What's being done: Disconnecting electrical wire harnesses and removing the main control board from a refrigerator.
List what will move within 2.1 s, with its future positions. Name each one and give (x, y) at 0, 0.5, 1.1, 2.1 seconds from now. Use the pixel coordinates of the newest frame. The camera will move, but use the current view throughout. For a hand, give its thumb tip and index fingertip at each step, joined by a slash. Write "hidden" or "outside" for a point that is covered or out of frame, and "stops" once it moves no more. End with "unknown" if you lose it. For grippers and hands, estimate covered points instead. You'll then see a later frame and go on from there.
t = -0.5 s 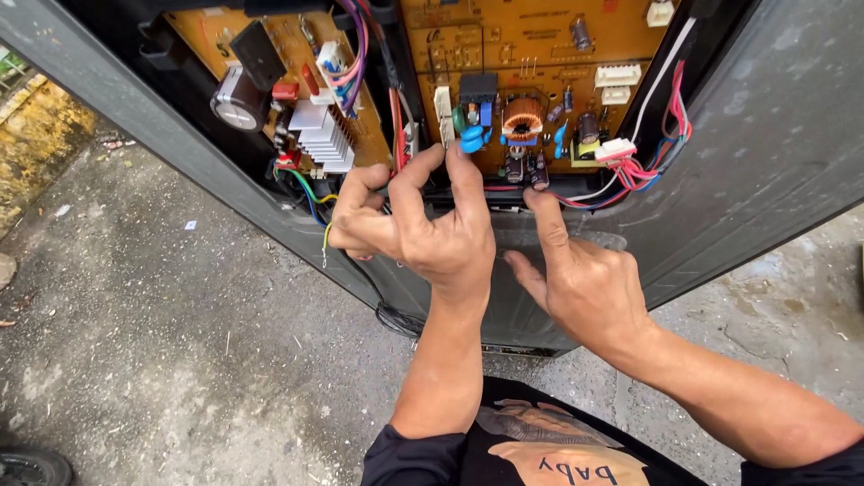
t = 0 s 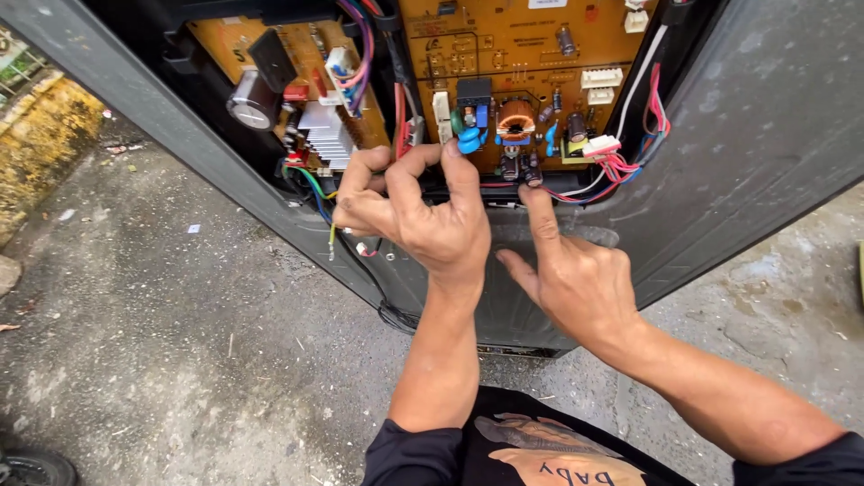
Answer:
large orange main control board: (520, 61) (528, 76) (520, 102) (396, 189)
left hand: (450, 145)/(442, 153) (444, 167)/(438, 176) (450, 220)/(446, 241) (353, 339)/(332, 267)
right hand: (508, 251)/(536, 188) (499, 274)/(533, 193) (604, 240)/(600, 216) (527, 300)/(581, 212)

